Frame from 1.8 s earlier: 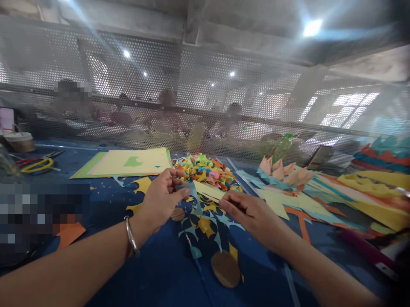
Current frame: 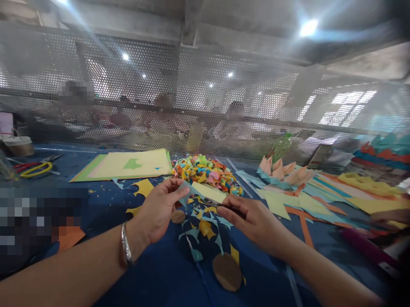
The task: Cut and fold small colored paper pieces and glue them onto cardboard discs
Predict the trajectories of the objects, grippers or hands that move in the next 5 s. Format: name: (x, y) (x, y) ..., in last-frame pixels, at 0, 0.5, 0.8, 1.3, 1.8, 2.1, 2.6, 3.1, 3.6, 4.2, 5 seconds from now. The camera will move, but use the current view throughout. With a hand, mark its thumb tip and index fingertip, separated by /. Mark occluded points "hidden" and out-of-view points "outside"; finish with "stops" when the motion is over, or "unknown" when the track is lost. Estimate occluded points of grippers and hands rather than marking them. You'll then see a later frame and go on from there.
light blue paper piece: (186, 194) (192, 199) (192, 199) (192, 197) (194, 198) (195, 199) (195, 199) (195, 197) (196, 199) (197, 200) (198, 204)
left hand: (192, 188)/(187, 188) (197, 191)/(188, 193) (198, 192)/(188, 193) (196, 189)/(188, 191) (198, 190)/(189, 193) (199, 192)/(190, 194) (199, 192)/(190, 195) (203, 199)/(192, 197) (205, 201)/(193, 197) (205, 204)/(196, 200) (208, 205)/(195, 203)
right hand: (219, 208)/(230, 221) (222, 203)/(233, 218) (223, 203)/(233, 218) (224, 203)/(235, 219) (225, 203)/(237, 218) (225, 203)/(236, 219) (226, 202)/(238, 218) (226, 203)/(239, 219) (225, 206)/(236, 221) stops

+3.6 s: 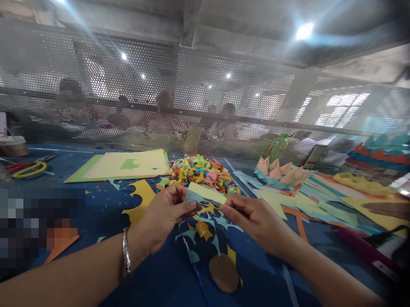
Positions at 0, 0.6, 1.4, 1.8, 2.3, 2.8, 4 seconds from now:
light blue paper piece: (193, 200) (194, 201) (195, 204) (196, 205) (197, 207) (200, 211) (204, 217)
left hand: (202, 202)/(190, 198) (202, 205)/(193, 201) (205, 206)/(192, 204) (205, 206)/(192, 205) (206, 210)/(192, 208) (205, 204)/(197, 209) (208, 207)/(199, 214)

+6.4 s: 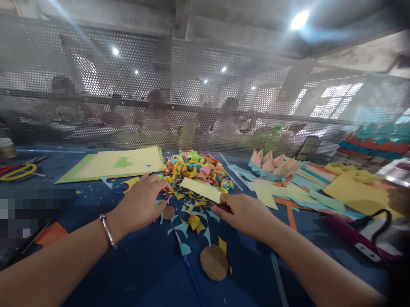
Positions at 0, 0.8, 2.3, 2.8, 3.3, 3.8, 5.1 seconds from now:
left hand: (168, 199)/(171, 195) (196, 212)/(201, 214) (196, 211)/(202, 215) (194, 228)/(197, 228) (197, 235)/(198, 237) (191, 216)/(196, 218) (198, 195)/(196, 191)
right hand: (215, 206)/(228, 214) (216, 209)/(229, 213) (216, 211)/(229, 215) (215, 217)/(225, 218) (212, 217)/(222, 219) (214, 215)/(226, 218) (219, 212)/(230, 211)

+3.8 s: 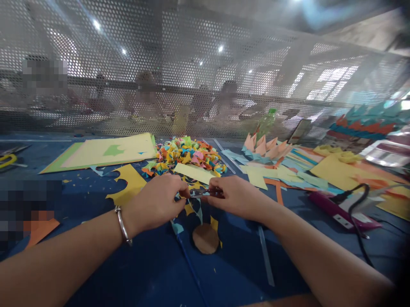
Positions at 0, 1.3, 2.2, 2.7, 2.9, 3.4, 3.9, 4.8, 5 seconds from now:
small red-handled scissors: (208, 193) (211, 191) hidden hidden hidden hidden hidden (215, 196) (215, 196)
tiny blue paper cutout: hidden (188, 182) (195, 186) (195, 188) (197, 187) (198, 192) (198, 195) (190, 182) (178, 170)
left hand: (183, 199)/(188, 201) (189, 179)/(187, 175) (204, 192)/(192, 173) (199, 192)/(193, 175) (198, 194)/(194, 176) (200, 197)/(195, 177) (198, 197)/(196, 180) (191, 184)/(186, 171) (181, 170)/(171, 162)
right hand: (206, 198)/(217, 200) (210, 195)/(221, 193) (201, 191)/(199, 196) (199, 190)/(201, 191) (199, 188)/(201, 190) (201, 186)/(203, 185) (201, 190)/(201, 188) (207, 179)/(208, 178) (210, 186)/(212, 189)

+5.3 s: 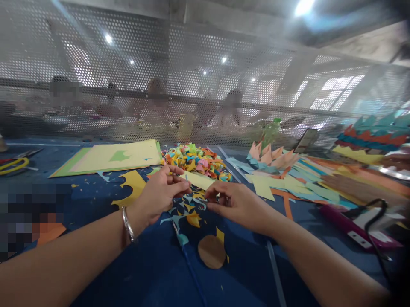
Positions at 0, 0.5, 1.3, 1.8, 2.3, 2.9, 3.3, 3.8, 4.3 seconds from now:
blue pen: (187, 258) (187, 258) (187, 258) (187, 258) (185, 257) (206, 196) (203, 189) (203, 190) (201, 193)
tiny blue paper cutout: (188, 182) (186, 166) (162, 160) (174, 169) (176, 169) (179, 178) (191, 185) (192, 192) (193, 192)
left hand: (191, 182)/(184, 174) (189, 168)/(180, 158) (164, 159)/(155, 154) (175, 169)/(169, 163) (176, 171)/(172, 166) (181, 178)/(177, 170) (195, 191)/(191, 186) (197, 198)/(194, 191) (191, 177)/(192, 194)
right hand: (210, 206)/(207, 203) (204, 191)/(204, 194) (228, 172)/(227, 174) (218, 187)/(210, 185) (190, 261)/(192, 266) (207, 198)/(205, 200) (214, 192)/(210, 193) (214, 194)/(211, 195) (213, 196)/(210, 200)

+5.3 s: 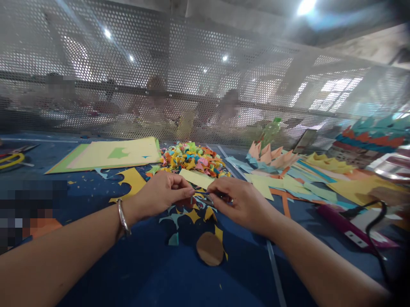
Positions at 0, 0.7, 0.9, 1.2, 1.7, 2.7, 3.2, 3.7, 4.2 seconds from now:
left hand: (197, 191)/(195, 201) (198, 197)/(195, 196) (198, 195)/(196, 193) (198, 197)/(196, 193) (199, 188)/(199, 178) (198, 195)/(193, 192) (197, 197)/(195, 197) (192, 193)/(188, 194) (189, 194)/(185, 194)

